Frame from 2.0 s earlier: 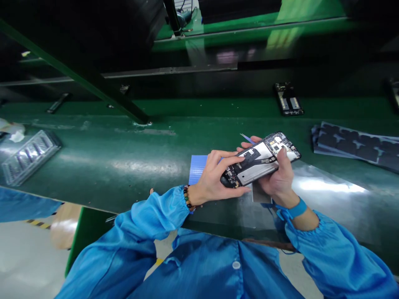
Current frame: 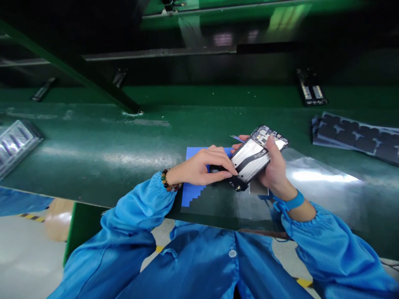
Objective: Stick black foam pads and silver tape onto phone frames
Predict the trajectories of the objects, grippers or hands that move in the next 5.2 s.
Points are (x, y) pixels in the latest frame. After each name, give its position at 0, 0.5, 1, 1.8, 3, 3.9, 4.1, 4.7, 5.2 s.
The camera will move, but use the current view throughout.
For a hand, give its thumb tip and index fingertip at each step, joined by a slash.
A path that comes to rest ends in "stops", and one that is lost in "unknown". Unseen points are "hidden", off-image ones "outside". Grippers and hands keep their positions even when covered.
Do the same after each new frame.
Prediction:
open black phone frame: (256, 158) (256, 159) (257, 159) (268, 154) (249, 151) (230, 132) stops
blue tweezers: (238, 140) (238, 141) (238, 142) (251, 133) (275, 144) (245, 165) (245, 165) (248, 169) (248, 170)
small black phone cover piece: (218, 169) (232, 178) (236, 182) (236, 172) (233, 179) (225, 158) (226, 159) (223, 162) (221, 162)
left hand: (231, 177)/(237, 177) (232, 179)/(240, 180) (234, 186)/(242, 181) (239, 176)/(238, 155) (239, 180)/(245, 156) (226, 144)/(231, 136) (226, 144)/(230, 136) (229, 146)/(236, 137) (228, 145)/(237, 136)
right hand: (270, 132)/(241, 138) (272, 131)/(240, 140) (274, 129)/(242, 139) (297, 136)/(256, 134) (288, 130)/(260, 133) (229, 165)/(227, 159) (229, 165)/(229, 158) (232, 168)/(230, 161) (235, 169)/(230, 165)

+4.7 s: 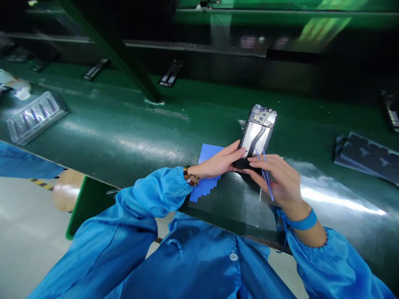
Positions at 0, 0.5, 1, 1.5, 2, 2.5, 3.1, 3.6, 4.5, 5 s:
open black phone frame: (256, 137) (256, 137) (254, 136) (254, 140) (261, 147) (259, 148) (260, 151) (255, 149) (245, 202) (246, 200)
blue tweezers: (266, 175) (267, 177) (259, 174) (261, 177) (275, 166) (291, 161) (288, 165) (280, 168) (334, 168) (319, 169)
small black phone cover piece: (246, 164) (246, 164) (246, 164) (246, 166) (259, 155) (260, 151) (259, 154) (255, 160) (246, 208) (246, 205)
left hand: (249, 149)/(255, 141) (248, 148)/(257, 140) (249, 150)/(255, 140) (250, 152)/(257, 145) (251, 155)/(261, 149) (252, 160)/(259, 145) (256, 172)/(261, 153) (255, 159)/(258, 150) (245, 217)/(246, 195) (272, 186)/(273, 172)
right hand: (248, 172)/(249, 164) (251, 173)/(249, 169) (245, 173)/(243, 165) (244, 173)/(244, 170) (255, 161)/(260, 154) (270, 156)/(281, 150) (267, 160)/(271, 159) (263, 168)/(265, 165) (311, 161)/(311, 159) (297, 162)/(314, 164)

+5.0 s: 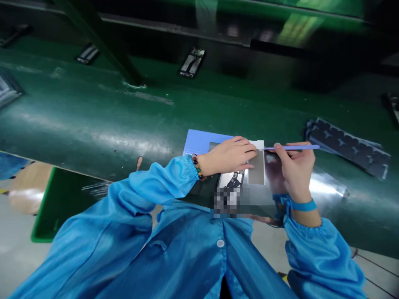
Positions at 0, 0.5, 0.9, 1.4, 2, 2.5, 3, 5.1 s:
open black phone frame: (231, 186) (231, 186) (231, 186) (231, 186) (227, 186) (228, 186) (227, 184) (220, 173)
blue tweezers: (292, 148) (298, 145) (274, 146) (273, 147) (260, 204) (259, 175) (268, 178) (313, 211)
left hand: (253, 167)/(255, 155) (248, 164)/(252, 151) (236, 162)/(243, 152) (237, 162)/(242, 153) (223, 186)/(228, 176) (225, 171)/(231, 165) (225, 171)/(229, 168) (232, 168)/(234, 163)
right hand: (274, 143)/(288, 145) (291, 138)/(293, 143) (262, 139)/(275, 146) (262, 139)/(276, 145) (249, 192)/(261, 203) (248, 166)/(258, 175) (257, 169)/(267, 177) (293, 207)/(296, 200)

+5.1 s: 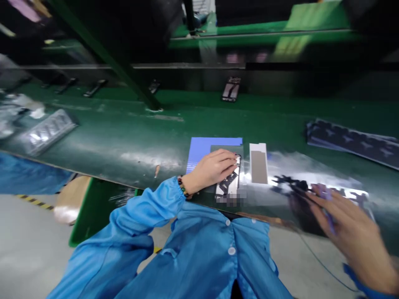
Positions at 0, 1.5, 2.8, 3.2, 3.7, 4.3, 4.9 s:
open black phone frame: (229, 177) (230, 178) (230, 183) (231, 182) (225, 189) (228, 89) (231, 80)
open black phone frame: (231, 89) (231, 89) (231, 89) (231, 89) (255, 90) (279, 84) (230, 164)
blue tweezers: (325, 209) (312, 189) (257, 176) (281, 171) (267, 97) (304, 98) (275, 153)
black foam pad: hidden (274, 176) (231, 169) (231, 173) (228, 175) hidden hidden
left hand: (237, 170)/(240, 166) (233, 164)/(238, 154) (226, 166)/(233, 156) (224, 167)/(236, 162) (216, 209)/(224, 207) (221, 98)/(226, 94) (235, 155)/(233, 140)
right hand: (304, 206)/(307, 199) (296, 179)/(310, 189) (247, 167)/(255, 177) (271, 162)/(274, 164) (257, 99)/(264, 101) (279, 101)/(294, 94) (249, 157)/(254, 147)

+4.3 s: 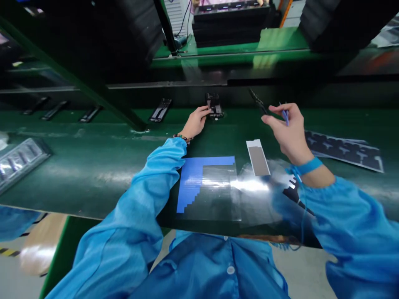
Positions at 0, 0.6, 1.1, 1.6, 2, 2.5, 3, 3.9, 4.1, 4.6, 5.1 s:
open black phone frame: (214, 105) (216, 97) (216, 97) (221, 93) (217, 78) (216, 81) (199, 124) (193, 128) (203, 136) (216, 146) (215, 146)
open black phone frame: (261, 105) (224, 184) (221, 202) stops
blue tweezers: (285, 115) (267, 173) (261, 156) (258, 159) (259, 159) (272, 152) (257, 114) (261, 94) (251, 108) (253, 128) (254, 131)
clear protective film: (219, 116) (219, 116) (219, 116) (219, 116) (219, 116) (219, 116) (235, 115) (237, 117) (238, 150) (226, 145) (226, 146)
left hand: (208, 115)/(213, 111) (228, 176)/(225, 158) (214, 120)/(216, 111) (215, 109)/(225, 106) (215, 78)/(217, 74) (214, 83)/(219, 65) (186, 125)/(178, 118) (180, 132)/(180, 124) (189, 138)/(191, 128) (202, 148)/(204, 135) (190, 135)/(204, 136)
right hand: (263, 118)/(275, 111) (243, 177)/(246, 167) (246, 156)/(249, 154) (246, 158)/(247, 155) (246, 157)/(247, 155) (257, 151)/(258, 150) (247, 116)/(252, 114) (234, 107)/(250, 93) (229, 126)/(248, 110) (235, 132)/(245, 127) (236, 133)/(245, 128)

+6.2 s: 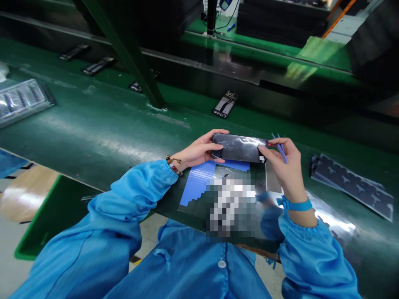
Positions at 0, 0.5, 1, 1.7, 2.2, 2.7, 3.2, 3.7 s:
open black phone frame: (240, 148) (239, 146) (273, 139) (253, 150) (257, 150) (273, 147) (300, 110) (303, 119)
blue tweezers: (281, 148) (280, 150) (320, 149) (268, 168) (273, 168) (303, 160) (330, 158) (323, 154)
clear protective film: (241, 148) (239, 146) (272, 139) hidden hidden hidden hidden hidden
left hand: (223, 147)/(227, 132) (224, 141)/(228, 129) (212, 132)/(210, 129) (243, 137)/(242, 134) (245, 158)/(259, 149) (259, 141)/(264, 140) (288, 113)/(294, 106) (296, 123)/(298, 120)
right hand: (260, 147)/(271, 143) (258, 148)/(272, 145) (287, 145)/(304, 142) (262, 170)/(255, 173) (266, 167)/(260, 168) (287, 158)/(290, 156) (319, 148)/(319, 150) (316, 148)/(315, 149)

